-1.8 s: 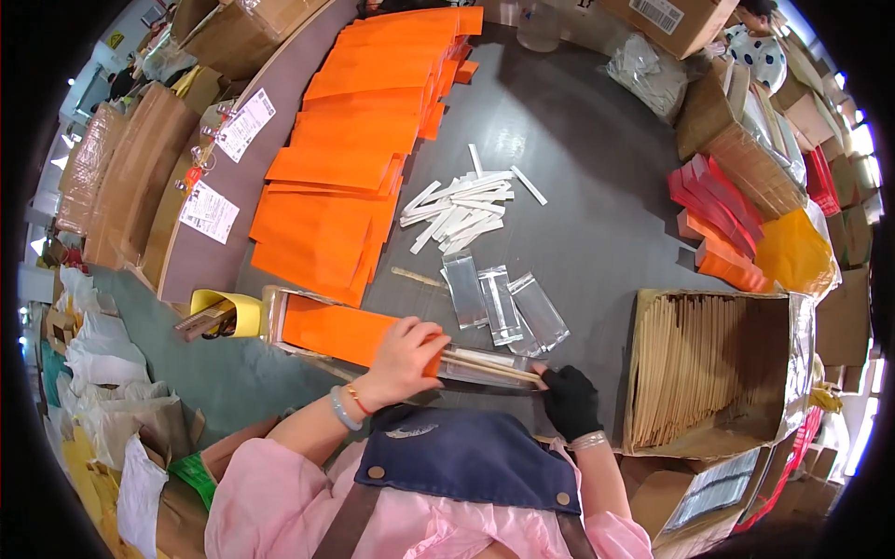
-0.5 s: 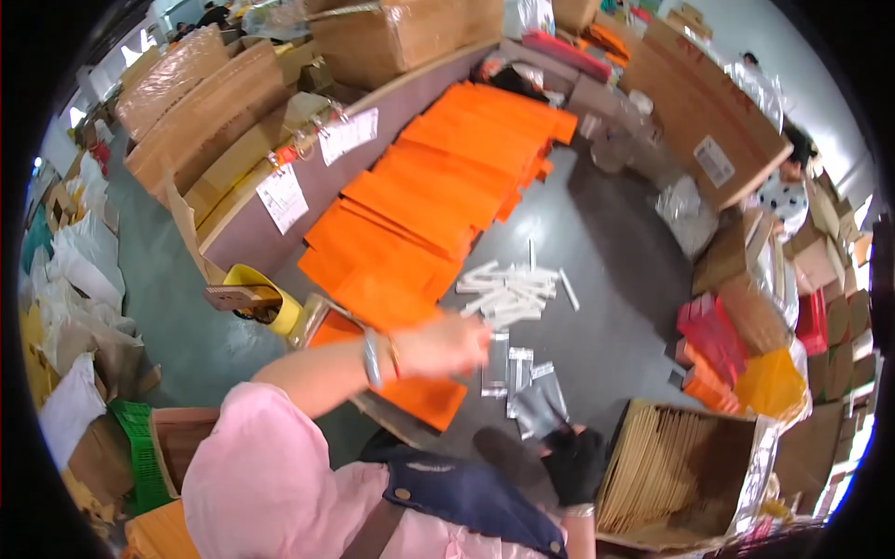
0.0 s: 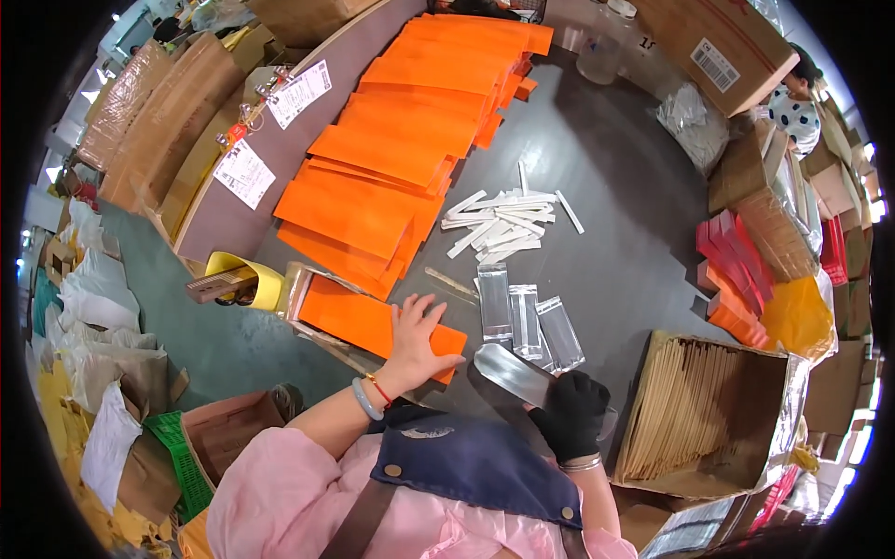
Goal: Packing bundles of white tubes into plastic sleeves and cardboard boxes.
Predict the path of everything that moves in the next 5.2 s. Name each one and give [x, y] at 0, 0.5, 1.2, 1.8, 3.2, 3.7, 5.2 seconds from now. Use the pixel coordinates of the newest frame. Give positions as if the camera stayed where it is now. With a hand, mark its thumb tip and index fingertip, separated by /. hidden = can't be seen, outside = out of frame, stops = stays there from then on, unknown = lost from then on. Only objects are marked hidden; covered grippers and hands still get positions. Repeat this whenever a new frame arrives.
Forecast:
flat metal guide plate: [520, 377] [489, 376] [509, 378] [509, 378] [509, 378] [550, 372] [530, 384]
orange paper sleeve: [378, 327] [382, 328] [386, 329] [386, 329] [394, 335] [393, 273] [352, 196]
clear plastic packet: [524, 320] [524, 320] [524, 320] [531, 347] [501, 386] hidden hidden
thin white tube: hidden hidden hidden hidden [548, 333] [548, 333] [570, 338]
left hand: [460, 363]/[442, 309] [464, 365]/[446, 307] [484, 280]/[481, 273] [544, 333]/[548, 325] [472, 397]/[495, 355] [445, 330]/[462, 324] [556, 344]/[558, 330]
right hand: [520, 408]/[558, 383] [494, 403]/[518, 369] [642, 416]/[661, 409] [659, 434]/[666, 434] [536, 390]/[542, 384] [539, 408]/[569, 379] [654, 437]/[659, 436]

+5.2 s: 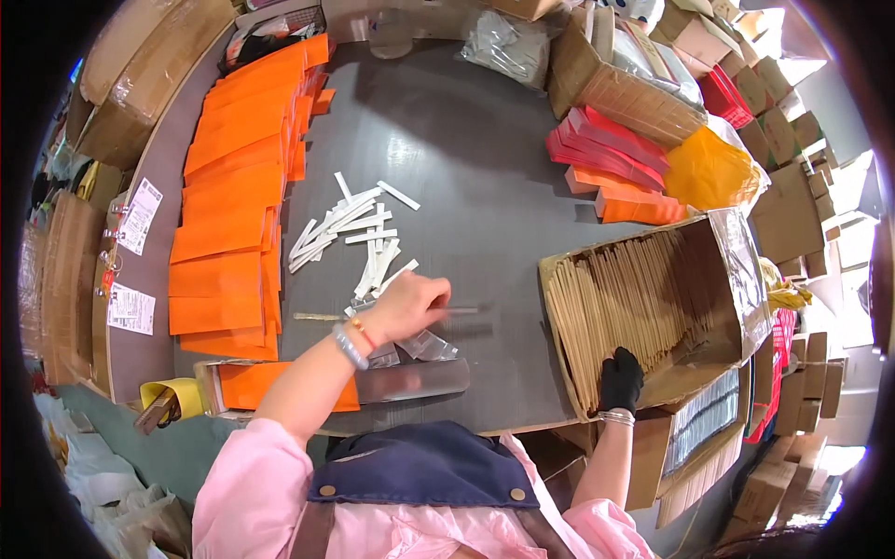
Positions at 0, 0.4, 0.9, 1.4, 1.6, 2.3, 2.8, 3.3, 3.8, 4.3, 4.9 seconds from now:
flat metal guide plate: [408, 380] [408, 380] [408, 380] [413, 360] [418, 365] [360, 390] [393, 384] stops
orange paper sleeve: [280, 386] [280, 386] [284, 389] [257, 343] [210, 292] stops
orange paper sleeve: hidden hidden hidden [249, 400] [249, 400] [271, 387] [283, 385] [283, 385] [283, 385] [289, 384] [300, 382]
pair of wooden chopsticks: hidden [536, 315] [429, 372] hidden hidden hidden hidden hidden hidden hidden hidden
clear plastic packet: [383, 352] [383, 352] [383, 352] [383, 352] [383, 352] [383, 352] [407, 319] [426, 331] [415, 383] [411, 381] hidden
clear plastic packet: [454, 313] [414, 380] [426, 379] hidden hidden hidden hidden hidden hidden hidden hidden
thin white tube: [454, 310] [403, 383] hidden hidden hidden hidden hidden hidden hidden hidden hidden
thin white tube: hidden hidden hidden hidden hidden hidden hidden [423, 324] [409, 379] hidden hidden
left hand: [444, 323]/[439, 309] [387, 400]/[383, 371] [389, 404]/[385, 358] [343, 364]/[345, 355] [328, 353]/[315, 322] [375, 354]/[358, 315] [376, 277]/[373, 278] [411, 334]/[410, 317] [395, 396]/[389, 375] [382, 404]/[371, 358] [400, 398]/[395, 349]
right hand: [608, 357]/[615, 353] [579, 354]/[582, 344] [463, 369]/[465, 361] [453, 392]/[462, 353] [459, 390]/[473, 352] [390, 384]/[393, 348] [451, 332]/[437, 311] [610, 356]/[620, 348] [634, 357]/[642, 344] [471, 379]/[449, 365] [444, 368]/[445, 360]

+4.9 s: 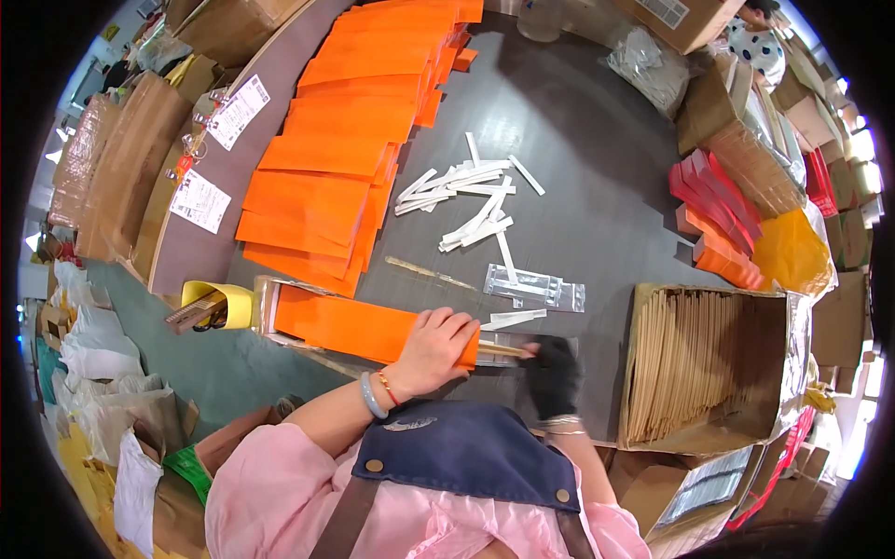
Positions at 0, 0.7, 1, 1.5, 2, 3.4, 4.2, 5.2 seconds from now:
orange paper sleeve: [372, 328] [303, 216] [303, 216] [303, 216] [303, 216] [303, 216] hidden hidden
orange paper sleeve: hidden [356, 329] [353, 326] [349, 328] [349, 328] [368, 329] [301, 211] [301, 211]
thin white tube: [517, 314] [517, 314] [517, 314] [517, 314] [517, 314] [517, 314] [517, 314] [488, 292]
left hand: [464, 373]/[480, 324] [401, 307]/[398, 264] [437, 351]/[404, 296] [491, 279]/[505, 260] [501, 260]/[502, 258] [456, 373]/[473, 330] [438, 350]/[407, 295] [468, 290]/[468, 288]
right hand: [515, 358]/[519, 349] [518, 376]/[546, 342] [502, 384]/[528, 348] [555, 357]/[571, 338] [663, 397]/[669, 393] [516, 361]/[518, 351] [517, 385]/[542, 349] [664, 399]/[674, 394]

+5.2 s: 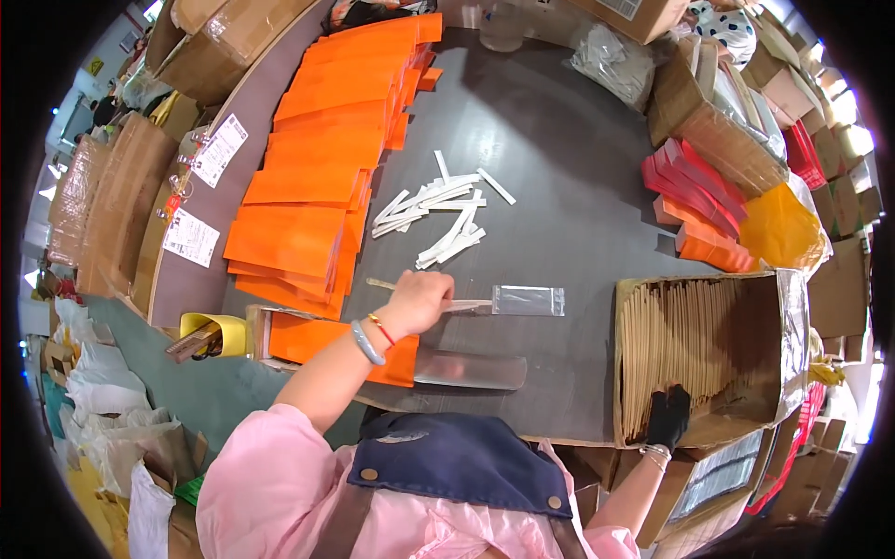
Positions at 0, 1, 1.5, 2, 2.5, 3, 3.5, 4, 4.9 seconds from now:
flat metal guide plate: [461, 369] [461, 369] [461, 369] [481, 368] [482, 374] [439, 364] [465, 367] stops
orange paper sleeve: [340, 347] [340, 347] [352, 353] [352, 340] [285, 228] stops
pair of wooden chopsticks: hidden [534, 341] [486, 367] hidden hidden hidden hidden hidden hidden
clear plastic packet: [529, 300] [486, 372] [482, 374] hidden hidden hidden hidden hidden hidden
thin white tube: [466, 305] [476, 367] hidden hidden hidden hidden hidden hidden hidden
left hand: [448, 304]/[448, 303] [465, 370]/[463, 353] [440, 392]/[447, 343] [430, 363]/[438, 359] [422, 368]/[387, 315] [408, 360]/[386, 300] [447, 351]/[457, 312] [467, 361]/[477, 326] [474, 358]/[482, 326]
right hand: [661, 392]/[670, 386] [585, 378]/[583, 365] [524, 377]/[524, 363] [498, 393]/[510, 356] [496, 398]/[515, 361] [446, 385]/[461, 332] [690, 472]/[713, 474] [668, 456]/[690, 447] [663, 461]/[692, 449]

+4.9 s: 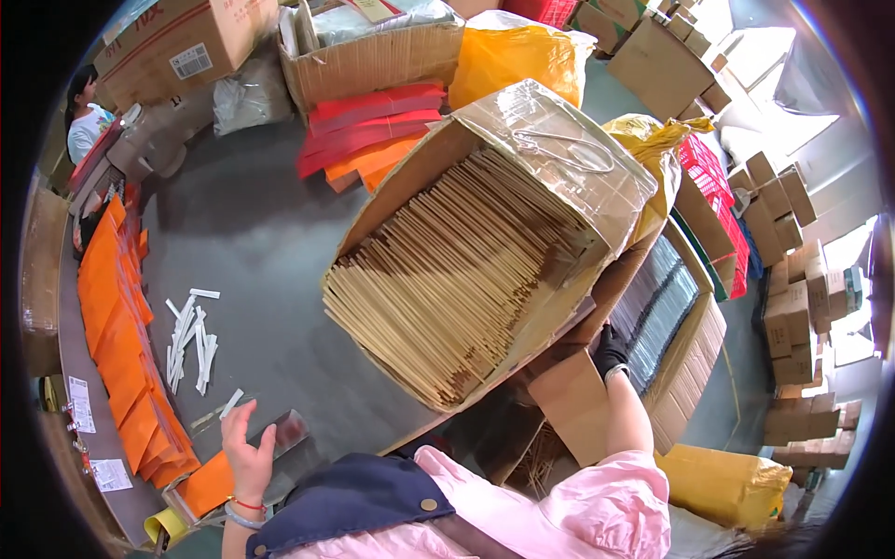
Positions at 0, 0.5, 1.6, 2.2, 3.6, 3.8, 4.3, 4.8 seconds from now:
flat metal guide plate: [282, 433] [282, 433] [282, 433] [282, 433] [282, 433] [282, 433] [282, 433] [288, 410]
orange paper sleeve: [208, 485] [208, 485] [208, 485] [208, 485] [208, 485] [208, 483] [219, 479] [156, 435]
pair of wooden chopsticks: hidden hidden hidden hidden [326, 366] [296, 421] [291, 431] hidden
stack of clear plastic packets: hidden [649, 327] [257, 327] [252, 338] stops
thin white tube: [231, 404] [231, 404] [231, 404] [253, 402] [282, 438] [284, 442] hidden hidden
left hand: [269, 432]/[253, 406] [268, 428]/[252, 402] [250, 442]/[231, 422] [251, 414]/[242, 405] [282, 448]/[271, 437] [282, 466]/[260, 440] [288, 462]/[263, 429] [206, 444]/[199, 432]
right hand: [587, 352]/[608, 318] [635, 348]/[682, 303] [288, 360]/[245, 296] [272, 367]/[247, 316] [371, 368]/[367, 362] [339, 410]/[327, 400] [307, 434]/[300, 421] [319, 430]/[305, 394]

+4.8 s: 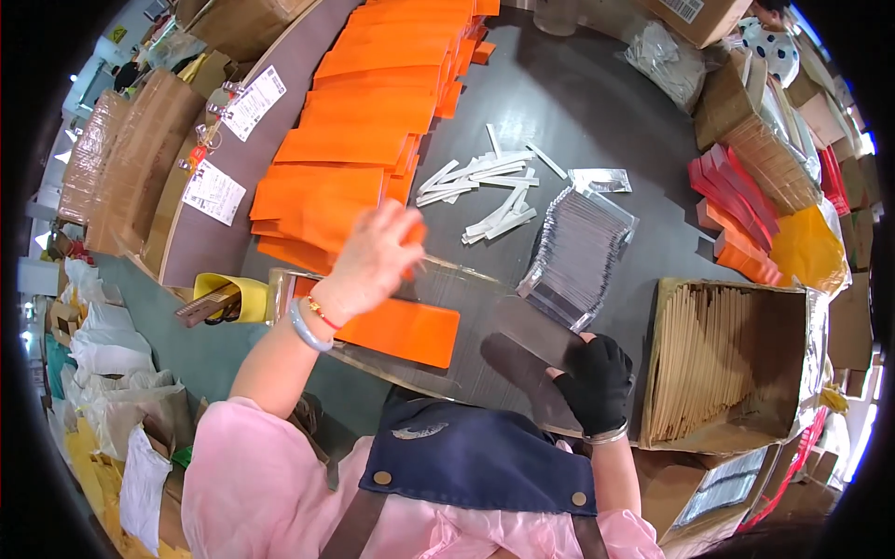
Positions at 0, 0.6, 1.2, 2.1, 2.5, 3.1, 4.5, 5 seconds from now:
flat metal guide plate: [538, 335] [486, 355] [502, 354] [502, 354] [502, 354] [502, 354] [475, 350] [499, 351]
orange paper sleeve: [343, 217] [317, 190] [317, 190] [317, 190] [317, 190] [317, 190] hidden hidden
orange paper sleeve: [380, 327] [370, 321] [373, 320] [373, 320] [373, 320] [382, 323] [314, 197] [314, 197]
pair of wooden chopsticks: hidden hidden hidden [717, 361] [650, 367] [501, 354] hidden hidden
clear plastic packet: hidden hidden hidden hidden [553, 310] [505, 360] hidden hidden
thin white tube: hidden hidden [501, 258] [540, 312] [545, 309] hidden hidden hidden
left hand: [411, 282]/[419, 267] [454, 346]/[425, 287] [475, 270]/[471, 263] [526, 304]/[546, 285] [522, 311]/[533, 301] [466, 377]/[482, 330] [452, 341]/[428, 285] [449, 280]/[446, 273]
right hand: [550, 375]/[577, 342] [494, 385]/[513, 342] [633, 369]/[652, 352] [700, 391]/[709, 387] [636, 367]/[633, 360] [547, 371]/[541, 357] [477, 379]/[496, 335] [694, 379]/[704, 378]

